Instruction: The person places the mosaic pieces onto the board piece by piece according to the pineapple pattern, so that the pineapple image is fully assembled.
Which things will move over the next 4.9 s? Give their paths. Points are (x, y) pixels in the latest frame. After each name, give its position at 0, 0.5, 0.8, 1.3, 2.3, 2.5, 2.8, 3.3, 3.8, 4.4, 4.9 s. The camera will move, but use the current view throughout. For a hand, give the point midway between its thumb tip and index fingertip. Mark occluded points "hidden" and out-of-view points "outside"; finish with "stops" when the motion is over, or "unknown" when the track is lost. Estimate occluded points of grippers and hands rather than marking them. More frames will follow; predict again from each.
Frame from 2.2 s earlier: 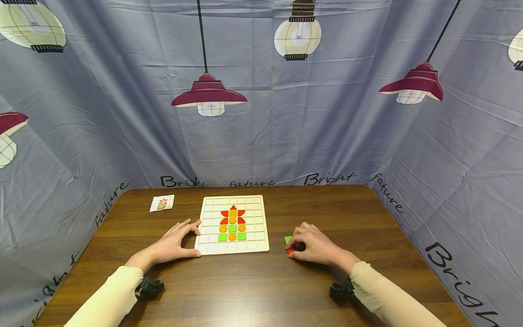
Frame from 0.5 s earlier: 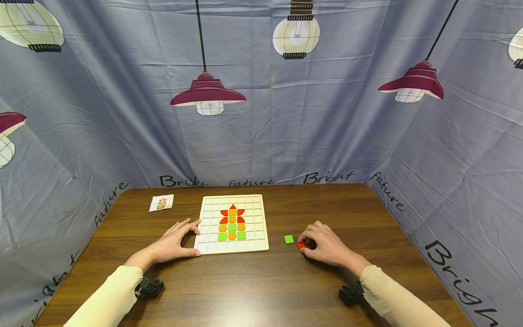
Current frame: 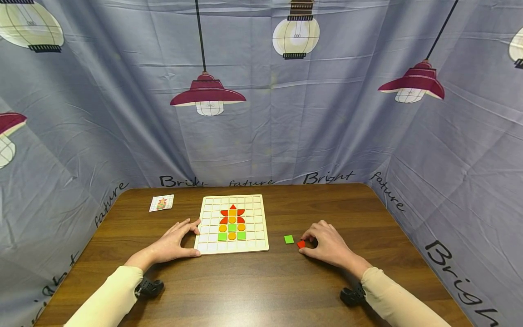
red quarter-circle mosaic piece: (302, 244) (301, 243) (300, 241) (263, 242) (241, 243) stops
right hand: (307, 247) (308, 247) (306, 244) (269, 243) (248, 246) (248, 245) (246, 245) (244, 245) (248, 243) (279, 226) (295, 235)

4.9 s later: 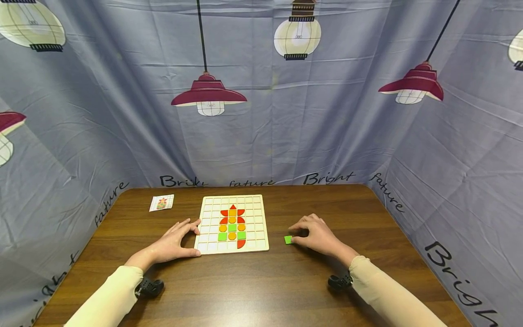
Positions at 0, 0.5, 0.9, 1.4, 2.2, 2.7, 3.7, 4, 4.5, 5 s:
green square mosaic piece: (288, 240) (288, 240) (289, 240) (289, 240) (274, 235) (234, 241) stops
right hand: (295, 236) (296, 241) (296, 241) (296, 242) (282, 237) (244, 242) (240, 244) (244, 241) (279, 230) (329, 241)

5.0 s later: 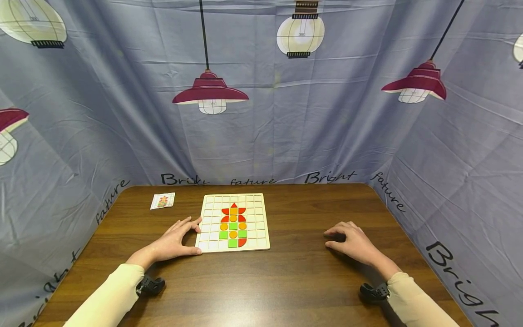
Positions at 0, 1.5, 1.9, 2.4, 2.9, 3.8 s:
red quarter-circle mosaic piece: hidden (309, 246) (308, 246) (307, 245) (275, 236) hidden
right hand: (330, 240) (317, 248) (315, 249) (314, 249) (282, 239) unknown

